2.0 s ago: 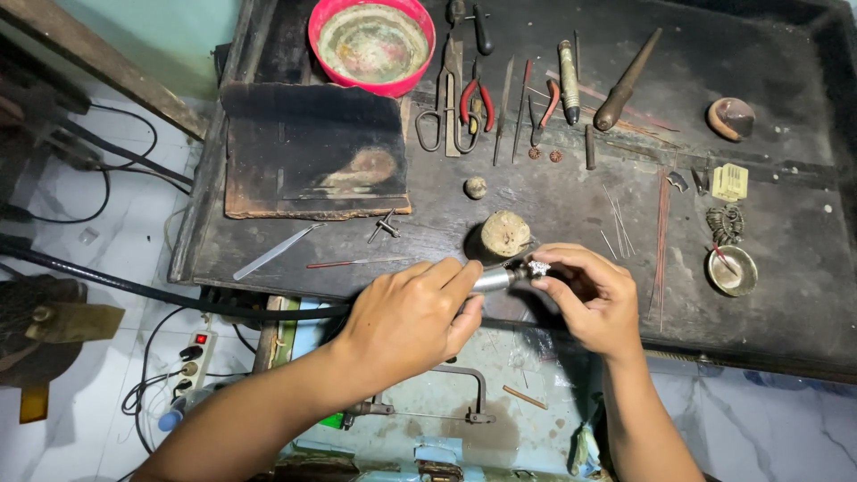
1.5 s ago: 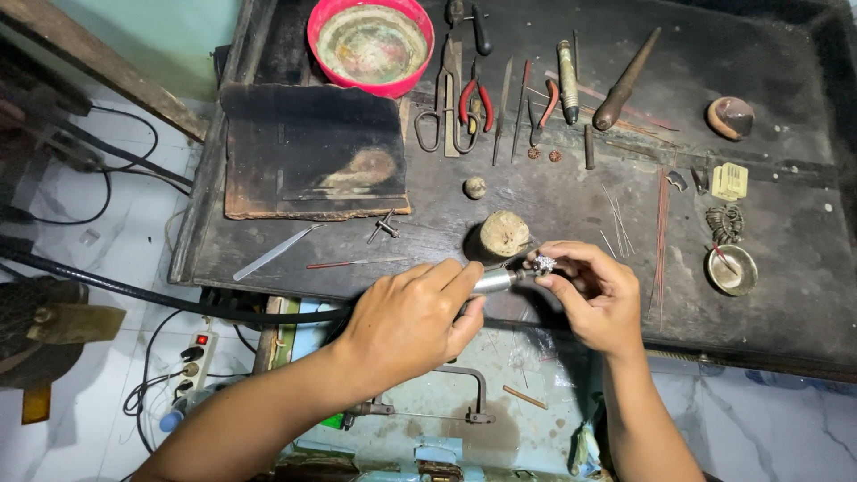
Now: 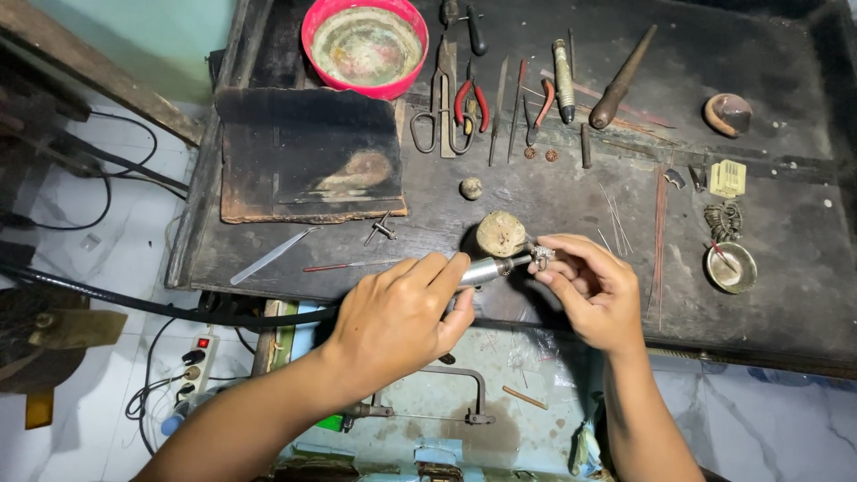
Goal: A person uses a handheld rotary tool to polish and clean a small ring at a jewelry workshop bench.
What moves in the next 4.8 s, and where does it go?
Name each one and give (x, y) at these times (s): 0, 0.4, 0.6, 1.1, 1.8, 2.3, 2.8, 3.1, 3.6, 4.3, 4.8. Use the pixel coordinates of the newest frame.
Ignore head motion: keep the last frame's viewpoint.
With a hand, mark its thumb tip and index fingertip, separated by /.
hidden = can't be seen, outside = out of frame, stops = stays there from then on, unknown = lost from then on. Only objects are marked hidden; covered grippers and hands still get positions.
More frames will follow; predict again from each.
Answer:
silver rotary tool handpiece: (475, 272) (483, 283) (482, 281) (482, 279) (476, 274) (480, 280) (484, 286) (479, 280) (484, 285) stops
small ornate silver ring: (541, 256) (528, 266) (527, 266) (532, 264) (539, 258) (537, 264) (529, 271) (540, 266) (531, 271) stops
left hand: (461, 291)/(463, 265) (470, 301)/(470, 278) (467, 301)/(464, 283) (468, 297)/(463, 281) (466, 295)/(464, 273) (470, 299)/(468, 273) (472, 304)/(471, 277) (467, 300)/(467, 270) (469, 302)/(469, 277) (472, 308)/(459, 291) (475, 311)/(465, 287)
right hand: (541, 270)/(544, 246) (528, 273)/(527, 253) (530, 273)/(527, 253) (538, 272)/(534, 253) (541, 273)/(543, 245) (535, 279)/(540, 251) (527, 281)/(530, 261) (539, 277)/(541, 249) (533, 283)/(535, 261) stops

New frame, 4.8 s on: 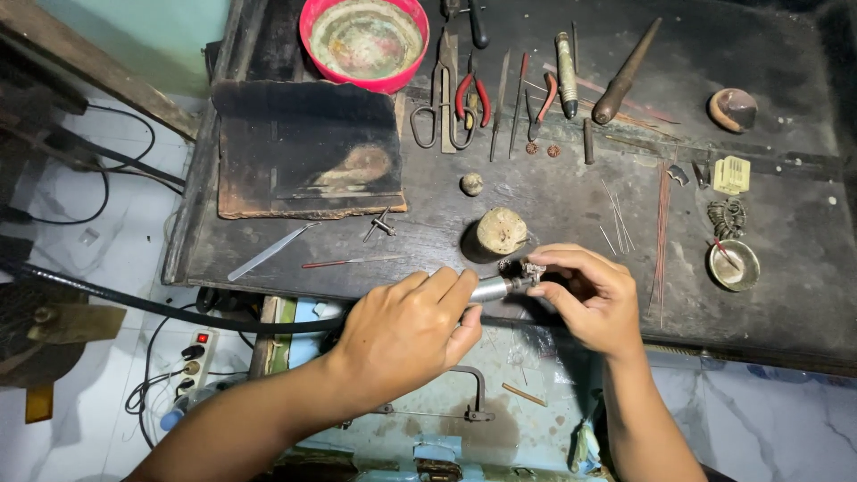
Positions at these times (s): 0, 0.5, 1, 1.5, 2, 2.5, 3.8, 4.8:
silver rotary tool handpiece: (486, 289) (475, 267) (484, 270) (498, 272) (499, 271) (499, 271) stops
small ornate silver ring: (532, 272) (556, 251) (563, 257) (561, 256) stops
left hand: (476, 310)/(466, 285) (466, 286)/(462, 260) (474, 289)/(470, 260) (483, 297)/(487, 259) (485, 296)/(487, 255) (486, 296)/(488, 257) (484, 297)/(485, 256) (478, 298)/(481, 257)
right hand: (530, 284)/(535, 263) (552, 269)/(563, 239) (560, 265)/(579, 255) (562, 264)/(577, 256) (558, 265)/(569, 259) stops

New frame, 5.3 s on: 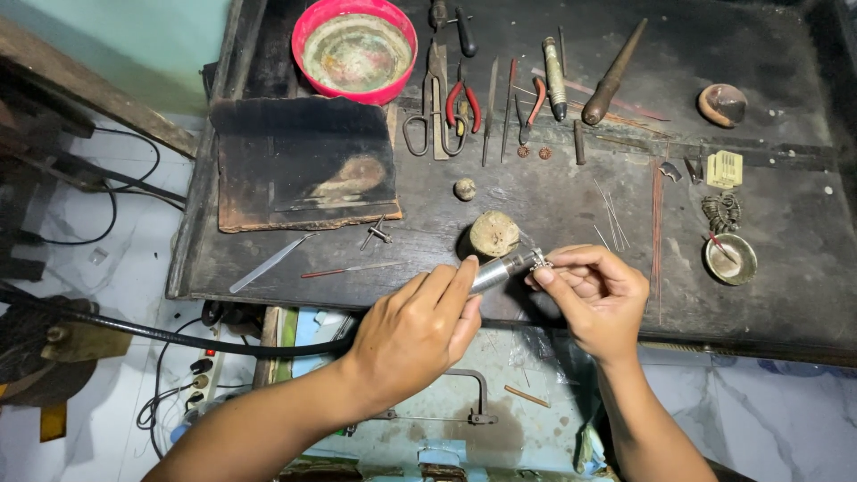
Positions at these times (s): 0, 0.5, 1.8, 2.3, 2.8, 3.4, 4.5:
small ornate silver ring: (540, 260) (546, 258) (558, 254) (552, 256) stops
right hand: (540, 274)/(553, 263) (548, 272)/(562, 264) (546, 259)/(574, 252) (540, 263)/(571, 260) (535, 264)/(563, 263) stops

